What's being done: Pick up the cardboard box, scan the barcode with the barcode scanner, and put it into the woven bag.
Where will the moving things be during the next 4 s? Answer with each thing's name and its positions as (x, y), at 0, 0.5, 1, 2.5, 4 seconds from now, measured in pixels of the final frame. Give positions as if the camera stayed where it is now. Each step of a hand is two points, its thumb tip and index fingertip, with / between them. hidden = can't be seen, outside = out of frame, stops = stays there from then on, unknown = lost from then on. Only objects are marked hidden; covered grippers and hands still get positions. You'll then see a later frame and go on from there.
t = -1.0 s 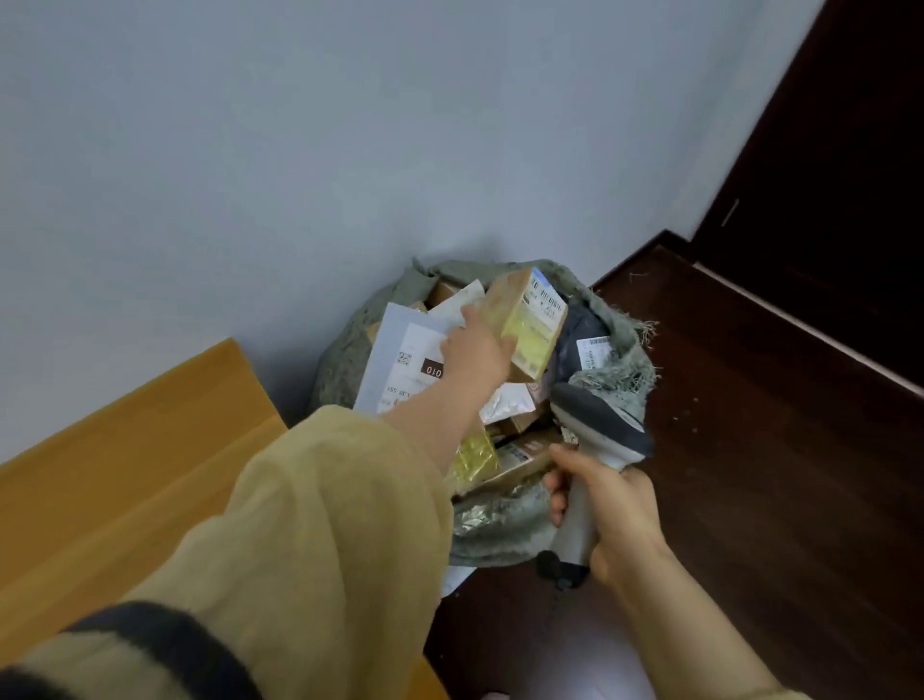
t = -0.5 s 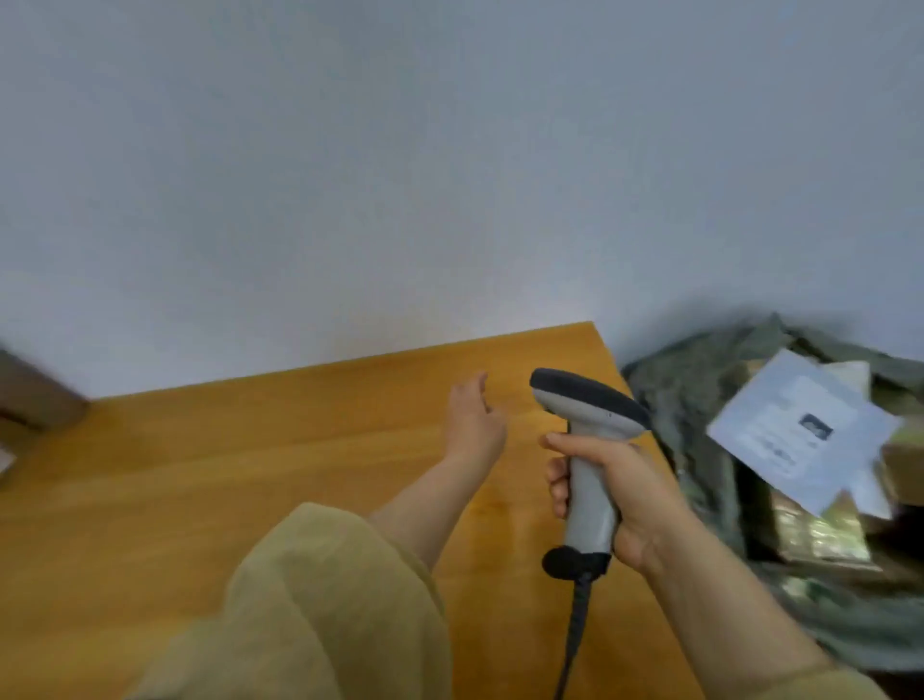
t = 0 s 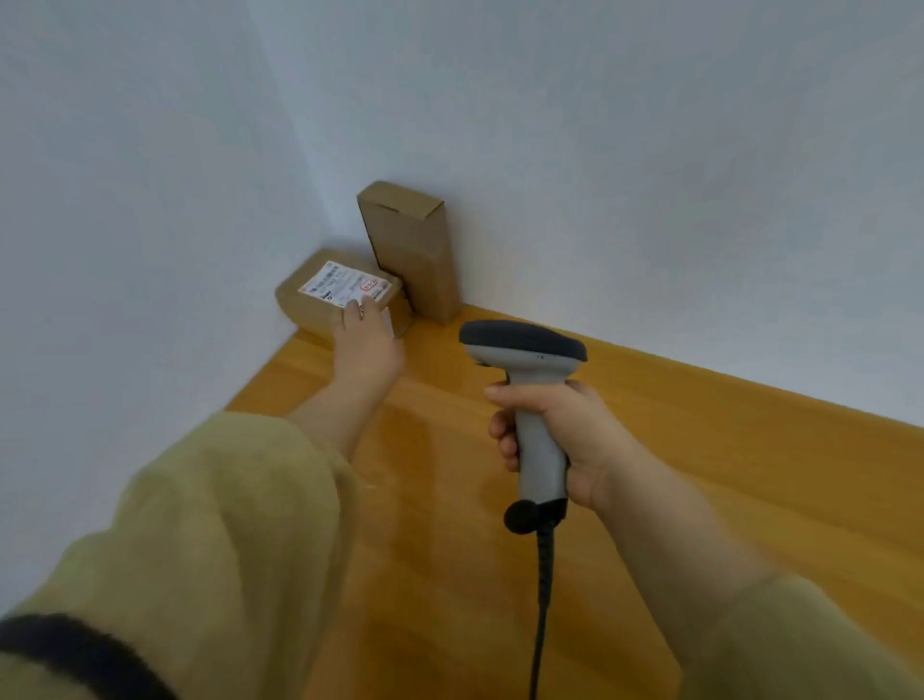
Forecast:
gray and black barcode scanner: (534, 404) (486, 377) (685, 491) hidden (807, 559)
chunky cardboard box with large white label: (342, 296) (341, 363) (549, 475) hidden hidden
flat brown cardboard box: (411, 251) (411, 251) (411, 251) hidden (391, 243)
left hand: (392, 335)/(364, 299) (372, 398)/(351, 374) (517, 471)/(451, 413) unknown
right hand: (482, 396)/(490, 402) (444, 369)/(460, 366) (610, 476)/(624, 478) unknown

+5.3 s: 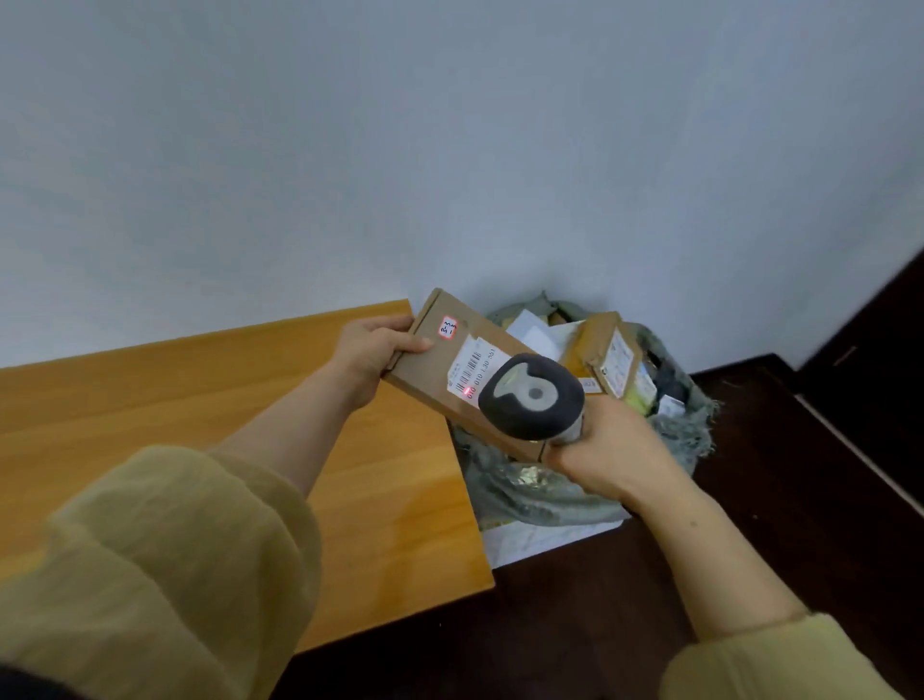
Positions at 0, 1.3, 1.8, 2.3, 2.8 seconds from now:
gray and black barcode scanner: (540, 408) (751, 306) (736, 359) (734, 392) (592, 402)
flat brown cardboard box: (465, 369) (710, 269) (703, 369) (727, 401) (727, 401)
left hand: (432, 350)/(422, 325) (673, 295)/(641, 273) (657, 391)/(643, 365) (670, 461)/(664, 456) (631, 441)/(620, 434)
right hand: (551, 446)/(566, 455) (722, 309)/(730, 295) (715, 366)/(710, 359) (714, 403)/(716, 397) (570, 399)/(566, 401)

